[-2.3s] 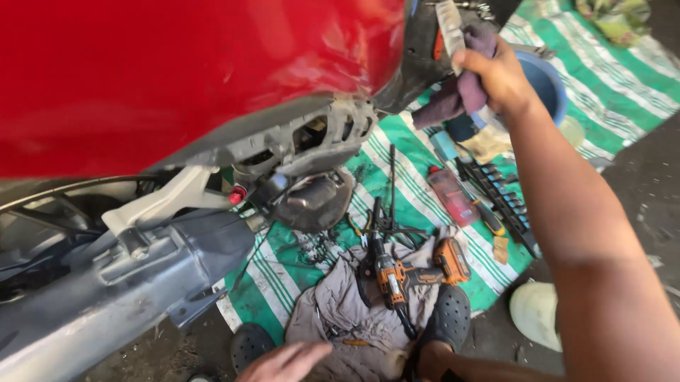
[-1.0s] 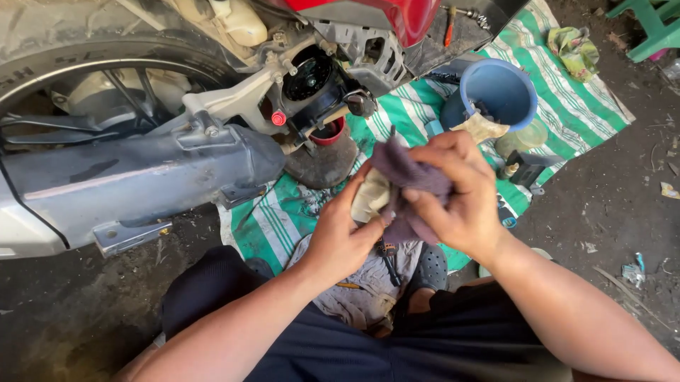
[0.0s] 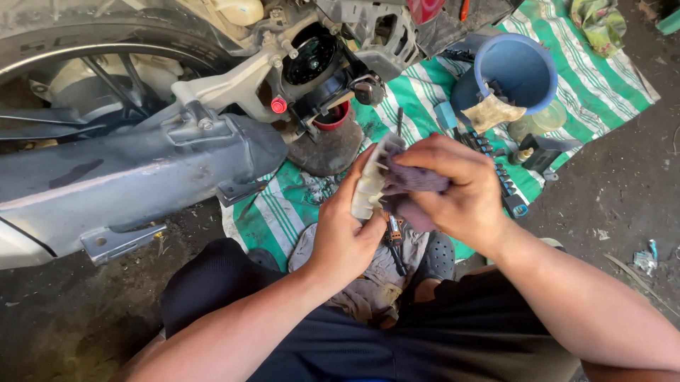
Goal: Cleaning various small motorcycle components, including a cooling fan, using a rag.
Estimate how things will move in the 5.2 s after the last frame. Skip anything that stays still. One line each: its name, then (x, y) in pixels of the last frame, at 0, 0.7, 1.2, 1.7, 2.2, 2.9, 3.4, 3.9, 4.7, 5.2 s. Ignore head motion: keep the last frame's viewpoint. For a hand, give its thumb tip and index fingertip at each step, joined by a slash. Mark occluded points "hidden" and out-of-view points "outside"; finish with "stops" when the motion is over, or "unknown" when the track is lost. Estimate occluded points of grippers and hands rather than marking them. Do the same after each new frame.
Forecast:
white plastic cooling fan: (375, 178) (375, 199) (390, 200) (374, 195) (381, 193) (368, 194) (368, 189) (360, 184) (375, 175) (381, 179)
purple rag: (412, 186) (409, 183) (452, 199) (415, 188) (452, 148) (436, 181) (445, 157) (453, 187) (418, 216) (428, 215)
left hand: (380, 212)/(369, 148) (382, 235)/(384, 180) (383, 222)/(387, 174) (378, 215)/(377, 170) (369, 198)/(367, 151) (360, 199)/(364, 153) (353, 193)/(356, 144) (346, 176)/(347, 127) (395, 201)/(395, 185) (401, 215)/(395, 176)
right hand: (404, 175)/(398, 160) (404, 176)/(388, 154) (447, 171)/(434, 150) (403, 187)/(389, 166) (450, 113)/(457, 98) (435, 167)/(420, 152) (463, 127)/(457, 122) (487, 152)/(479, 129) (441, 176)/(424, 171) (424, 201)/(426, 193)

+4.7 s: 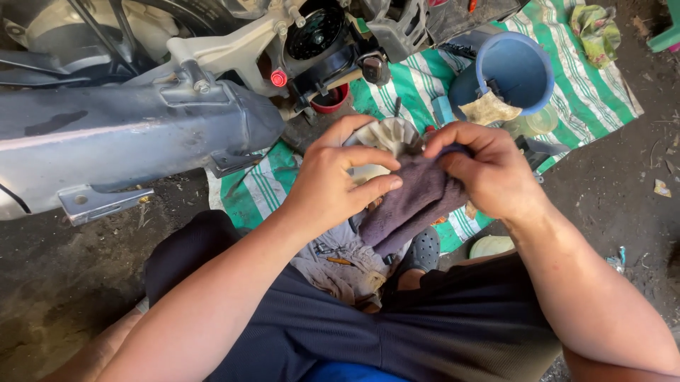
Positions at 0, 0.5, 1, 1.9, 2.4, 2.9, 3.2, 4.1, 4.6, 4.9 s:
white plastic cooling fan: (378, 152) (384, 156) (391, 159) (385, 170) (390, 160) (374, 163) (379, 174) (374, 140) (385, 154) (383, 151)
purple rag: (416, 198) (428, 196) (422, 191) (423, 165) (444, 188) (403, 159) (399, 169) (400, 168) (446, 182) (397, 170)
left hand: (396, 180)/(397, 164) (402, 194)/(399, 154) (398, 176)/(396, 137) (396, 187)/(400, 146) (393, 178)/(397, 138) (385, 171)/(381, 131) (392, 174)/(391, 141) (386, 165)/(388, 144) (377, 187)/(366, 159) (375, 185)/(370, 170)
right hand: (442, 160)/(426, 153) (425, 183)/(428, 174) (422, 162)/(428, 148) (407, 161)/(411, 152) (460, 140)/(473, 133) (403, 180)/(408, 140) (400, 174)/(400, 147) (397, 189)/(408, 155) (485, 157)/(501, 148) (396, 213)/(410, 194)

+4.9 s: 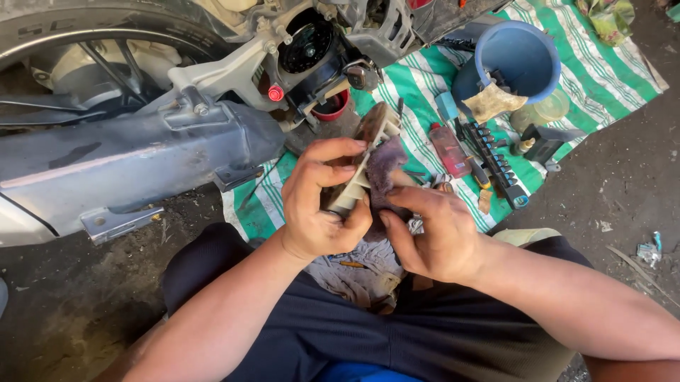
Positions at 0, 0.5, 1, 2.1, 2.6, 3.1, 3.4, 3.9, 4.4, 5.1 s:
white plastic cooling fan: (363, 157) (362, 145) (363, 161) (358, 160) (369, 178) (378, 190) (371, 184) (374, 195) (372, 176) (375, 186)
purple rag: (385, 173) (415, 184) (376, 181) (382, 147) (391, 166) (398, 173) (398, 171) (393, 160) (400, 186) (391, 159)
left hand: (360, 189)/(352, 176) (361, 188)/(355, 184) (362, 193)/(341, 174) (370, 180)/(344, 156) (385, 197)/(370, 177) (391, 204)/(378, 182) (386, 200)/(372, 174) (390, 208)/(381, 188) (379, 195)/(372, 167) (385, 203)/(378, 178)
right hand: (388, 215)/(398, 195) (441, 152)/(449, 140) (390, 176)/(379, 162) (391, 147)/(383, 132) (391, 153)/(390, 128) (390, 172)/(379, 153) (388, 168)/(394, 149) (393, 171)/(395, 154) (413, 165)/(407, 135) (394, 164)/(389, 137)

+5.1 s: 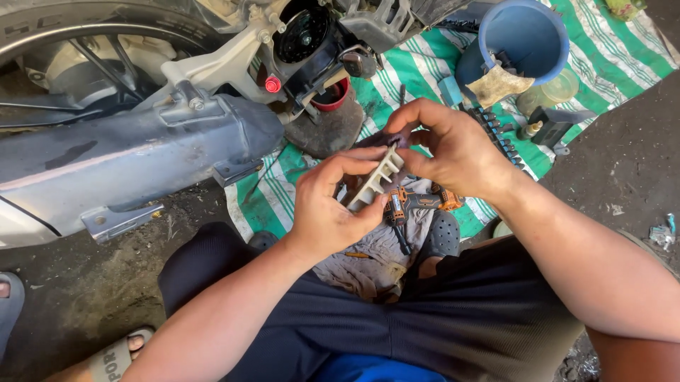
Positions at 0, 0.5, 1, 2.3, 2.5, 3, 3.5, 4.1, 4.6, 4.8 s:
white plastic cooling fan: (375, 177) (372, 173) (373, 163) (353, 178) (353, 193) (359, 177) (354, 169) (349, 175) (358, 177) (356, 170)
purple rag: (391, 149) (395, 170) (427, 146) (408, 174) (416, 200) (435, 157) (410, 171) (385, 170) (397, 198) (439, 184)
left hand: (386, 194)/(377, 168) (383, 193)/(369, 165) (370, 182)/(358, 148) (339, 153)/(342, 131) (339, 163)/(347, 141) (348, 154)/(348, 130) (353, 146)/(348, 126) stops
right hand: (394, 153)/(389, 125) (390, 155)/(401, 143) (450, 116)/(449, 117) (385, 178)/(394, 149) (394, 195)/(400, 171) (464, 114)/(458, 124) (412, 125)/(411, 125) (385, 167)/(372, 163) (411, 205)/(396, 204) (443, 148)/(453, 122)

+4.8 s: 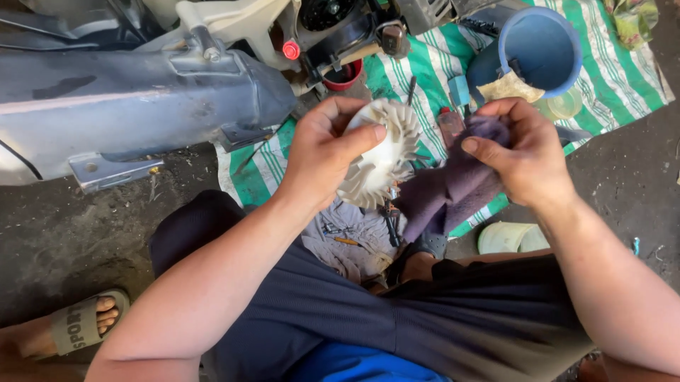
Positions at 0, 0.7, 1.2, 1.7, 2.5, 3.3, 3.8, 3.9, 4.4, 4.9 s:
white plastic cooling fan: (378, 153) (371, 164) (378, 179) (391, 151) (394, 132) (388, 127) (379, 144) (375, 151) (391, 150) (381, 148)
purple rag: (455, 180) (424, 173) (418, 179) (459, 173) (418, 158) (444, 131) (412, 170) (417, 178) (451, 166) (423, 152)
left hand: (381, 131)/(374, 109) (369, 133)/(371, 116) (383, 148)/(380, 129) (390, 146)/(384, 116) (403, 148)/(388, 121) (391, 133)/(374, 106) (375, 121)/(368, 100) (374, 124)/(370, 105) (388, 149)/(383, 109) (377, 131)/(371, 111)
right hand: (466, 144)/(480, 119) (416, 163)/(414, 162) (428, 180)/(423, 190) (502, 126)/(504, 121) (412, 131)/(424, 122) (470, 119)/(458, 105) (417, 145)/(417, 130) (418, 151)/(419, 144) (486, 144)/(477, 128) (419, 158)/(421, 138)

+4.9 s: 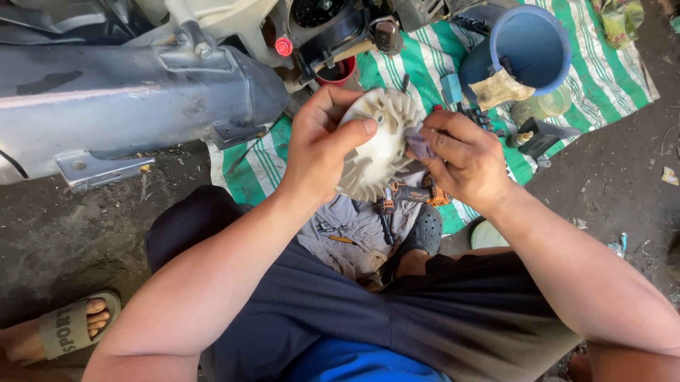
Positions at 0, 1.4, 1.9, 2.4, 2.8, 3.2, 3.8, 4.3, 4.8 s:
white plastic cooling fan: (378, 143) (380, 133) (379, 120) (376, 119) (368, 116) (372, 113) (405, 111) (377, 125) (386, 113)
purple rag: (420, 147) (463, 137) (446, 138) (427, 158) (452, 121) (458, 160) (500, 121) (416, 172) (457, 144)
left hand: (374, 126)/(367, 106) (328, 114)/(348, 73) (360, 124)/(358, 83) (353, 121)/(361, 83) (345, 118)/(354, 80) (360, 108)/(382, 95) (377, 106)/(390, 99) (356, 103)/(363, 87) (363, 106)/(366, 101)
right hand: (416, 153)/(417, 134) (505, 102)/(480, 103) (494, 112)/(507, 105) (454, 117)/(457, 116) (491, 78)/(503, 95) (491, 91)/(512, 116) (554, 96)/(546, 94) (410, 156)/(427, 120) (490, 115)/(486, 119)

